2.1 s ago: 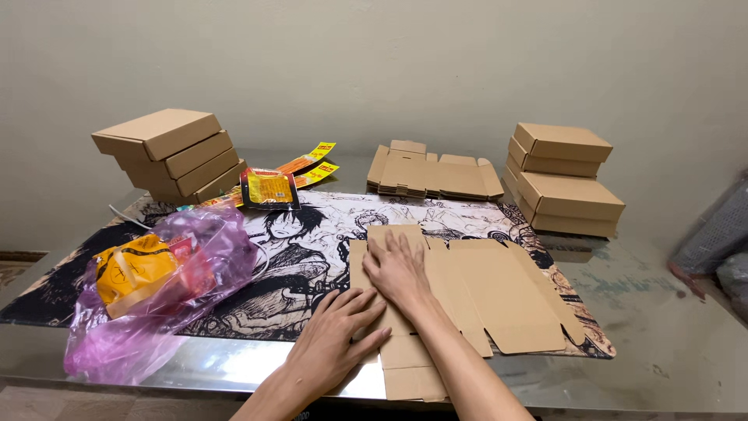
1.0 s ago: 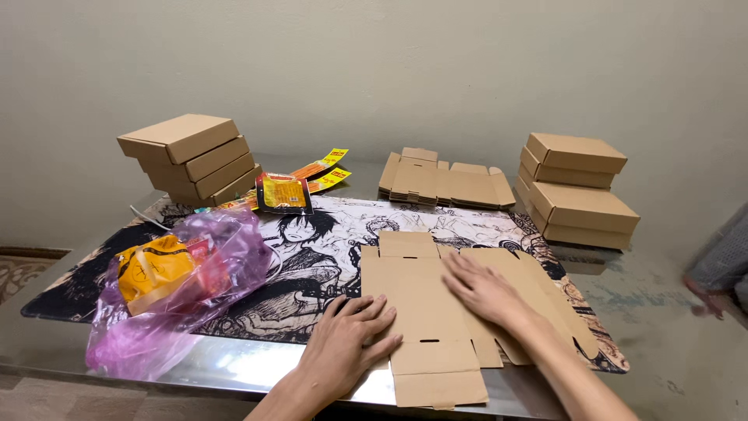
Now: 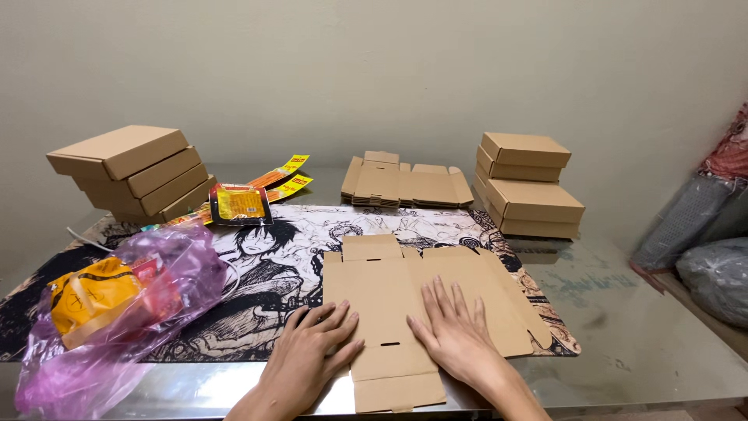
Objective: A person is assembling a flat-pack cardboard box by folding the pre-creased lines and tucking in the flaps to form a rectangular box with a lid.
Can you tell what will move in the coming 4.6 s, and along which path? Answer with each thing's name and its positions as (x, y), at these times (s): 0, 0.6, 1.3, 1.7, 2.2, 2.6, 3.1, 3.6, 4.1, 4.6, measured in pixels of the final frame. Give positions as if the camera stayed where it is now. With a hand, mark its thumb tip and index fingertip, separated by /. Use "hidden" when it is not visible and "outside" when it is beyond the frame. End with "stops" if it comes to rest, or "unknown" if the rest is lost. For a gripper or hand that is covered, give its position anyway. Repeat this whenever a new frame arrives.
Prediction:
flat brown cardboard box blank: (422, 304) (422, 304) (422, 304) (422, 304) (429, 295) (439, 258) (461, 242) (378, 238) (368, 249) (371, 241)
left hand: (361, 346)/(358, 322) (358, 344)/(360, 326) (366, 350)/(352, 303) (351, 329)/(343, 291) (352, 331)/(342, 292) (382, 413)/(379, 304) (382, 360)/(375, 339) (323, 305)/(323, 297) (290, 291)/(317, 282) (334, 324)/(295, 284)
right hand: (410, 320)/(424, 285) (403, 339)/(420, 292) (530, 297)/(526, 284) (528, 300)/(526, 285) (537, 292)/(532, 276) (671, 231)/(598, 188) (542, 283)/(549, 196) (530, 257)/(525, 230) (457, 301)/(452, 290) (448, 301)/(443, 296)

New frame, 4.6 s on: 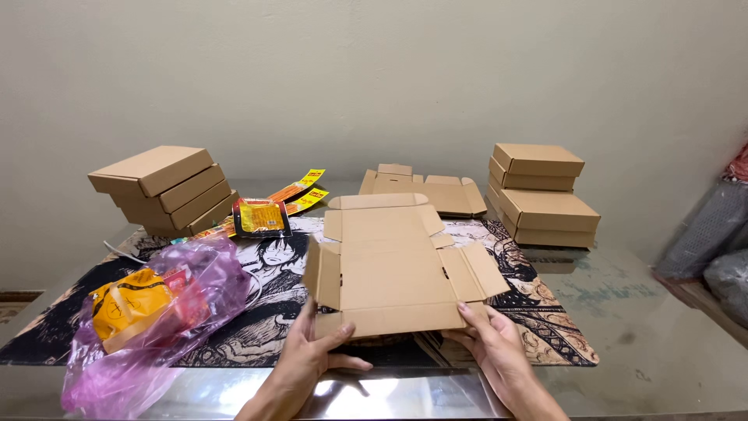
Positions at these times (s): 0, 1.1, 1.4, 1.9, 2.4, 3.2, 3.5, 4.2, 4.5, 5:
flat brown cardboard box blank: (386, 249) (384, 230) (385, 227) (389, 233) (387, 225) (386, 222) (390, 222) (395, 216) (383, 232) (376, 238)
left hand: (352, 327)/(315, 290) (351, 326)/(341, 307) (352, 327)/(340, 305) (354, 321)/(327, 325) (347, 321)/(337, 319) (348, 324)/(340, 314) (359, 328)/(345, 310) (347, 316)/(347, 313) (346, 319)/(345, 318) (348, 316)/(337, 297)

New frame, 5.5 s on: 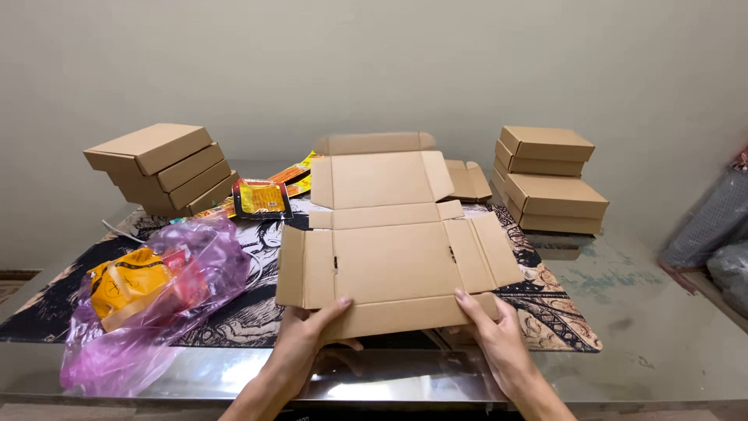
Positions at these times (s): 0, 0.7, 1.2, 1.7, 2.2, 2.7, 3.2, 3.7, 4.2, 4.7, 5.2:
flat brown cardboard box blank: (386, 221) (401, 228) (404, 224) (409, 233) (405, 231) (365, 261) (352, 253) (350, 248) (328, 250) (330, 251) (335, 241)
left hand: (350, 299)/(344, 294) (336, 285)/(330, 293) (350, 293)/(345, 287) (346, 292)/(369, 310) (292, 272)/(355, 278) (348, 305)/(358, 293) (339, 293)/(340, 291) (359, 308)/(359, 305) (355, 297)/(368, 312) (347, 299)/(334, 279) (353, 301)/(347, 288)
right hand: (460, 294)/(453, 292) (456, 292)/(458, 290) (453, 294)/(459, 283) (461, 293)/(468, 280) (454, 298)/(468, 292) (454, 296)/(445, 291) (425, 316)/(417, 313) (440, 294)/(430, 284) (436, 296)/(431, 300) (438, 300)/(430, 307) (429, 306)/(421, 298)

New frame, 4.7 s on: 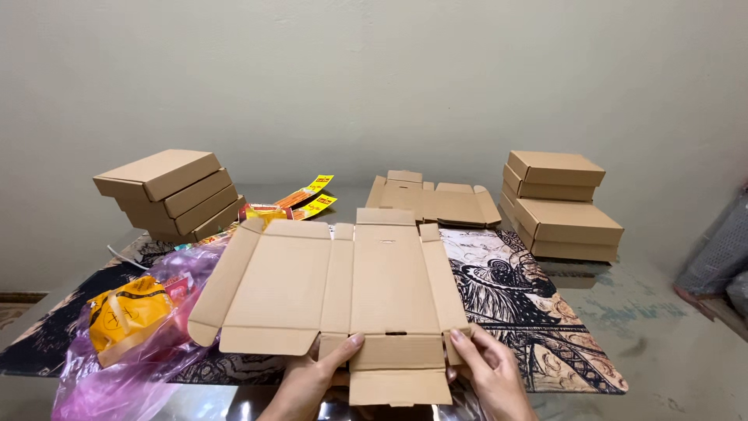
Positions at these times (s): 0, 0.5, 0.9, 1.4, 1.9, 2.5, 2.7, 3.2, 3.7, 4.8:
flat brown cardboard box blank: (340, 283) (345, 273) (343, 276) (352, 269) (374, 262) (372, 259) (376, 262) (378, 277) (376, 277) (386, 274)
left hand: (358, 337)/(344, 314) (365, 340)/(358, 323) (369, 341)/(356, 321) (364, 328)/(373, 356) (354, 323)/(379, 354) (351, 321)/(371, 351) (356, 326)/(378, 367) (359, 330)/(364, 363) (367, 340)/(377, 368) (348, 329)/(353, 332)
right hand: (454, 337)/(446, 345) (445, 345)/(436, 334) (436, 351)/(431, 336) (448, 339)/(442, 330) (471, 329)/(470, 317) (461, 334)/(456, 324) (464, 331)/(463, 321) (466, 330)/(467, 322) (459, 336)/(460, 326) (491, 323)/(491, 330)

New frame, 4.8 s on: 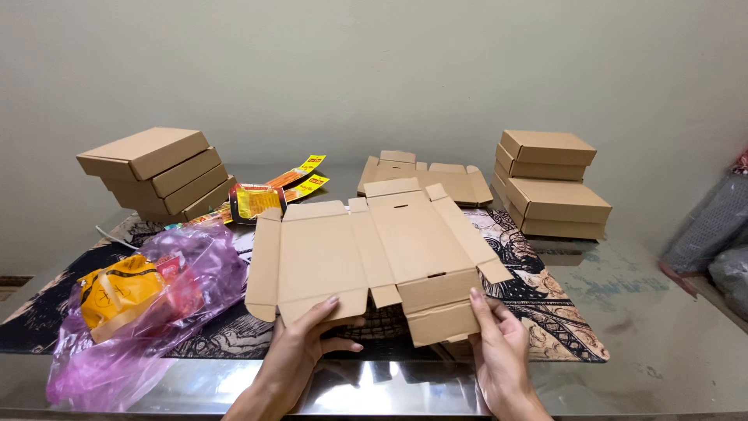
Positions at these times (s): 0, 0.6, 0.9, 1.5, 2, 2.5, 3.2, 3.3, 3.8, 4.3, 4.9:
flat brown cardboard box blank: (374, 248) (387, 231) (386, 223) (390, 226) (402, 240) (404, 228) (405, 239) (403, 240) (407, 243) (423, 248) (422, 251)
left hand: (336, 300)/(342, 303) (338, 303)/(340, 291) (338, 304)/(345, 297) (343, 302)/(362, 304) (343, 304)/(344, 309) (351, 317)/(352, 308) (353, 317)/(331, 312) (350, 315)/(331, 311) (368, 323)/(369, 323) (379, 344)/(360, 321) (378, 342)/(369, 331)
right hand: (476, 295)/(476, 301) (477, 293)/(476, 288) (475, 292)/(480, 293) (475, 295)/(482, 300) (473, 296)/(472, 296) (477, 295)/(480, 300) (471, 295)/(469, 312) (467, 296)/(457, 313) (470, 294)/(460, 310) (459, 294)/(460, 300) (449, 299)/(449, 324)

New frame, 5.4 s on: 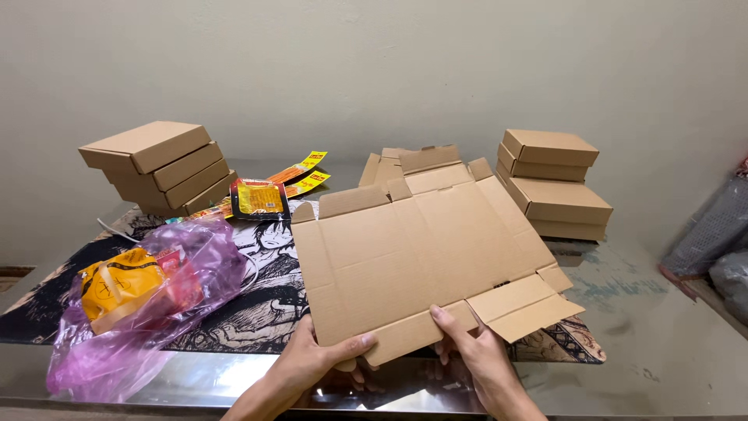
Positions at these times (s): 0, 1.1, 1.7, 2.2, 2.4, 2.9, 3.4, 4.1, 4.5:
flat brown cardboard box blank: (423, 249) (429, 235) (416, 218) (400, 211) (404, 209) (386, 207) (376, 201) (390, 219) (392, 219)
left hand: (376, 339)/(369, 334) (366, 327)/(368, 326) (369, 322)/(357, 316) (359, 312)/(356, 313) (356, 301)/(349, 311) (343, 292)/(339, 301) (343, 292)/(348, 307) (368, 325)/(372, 315) (364, 315)/(371, 315)
right hand: (433, 310)/(439, 328) (446, 303)/(444, 306) (421, 324)/(422, 318) (452, 296)/(445, 287) (452, 294)/(445, 282) (441, 305)/(437, 307) (447, 301)/(448, 297) (466, 295)/(473, 302) (457, 297)/(467, 303)

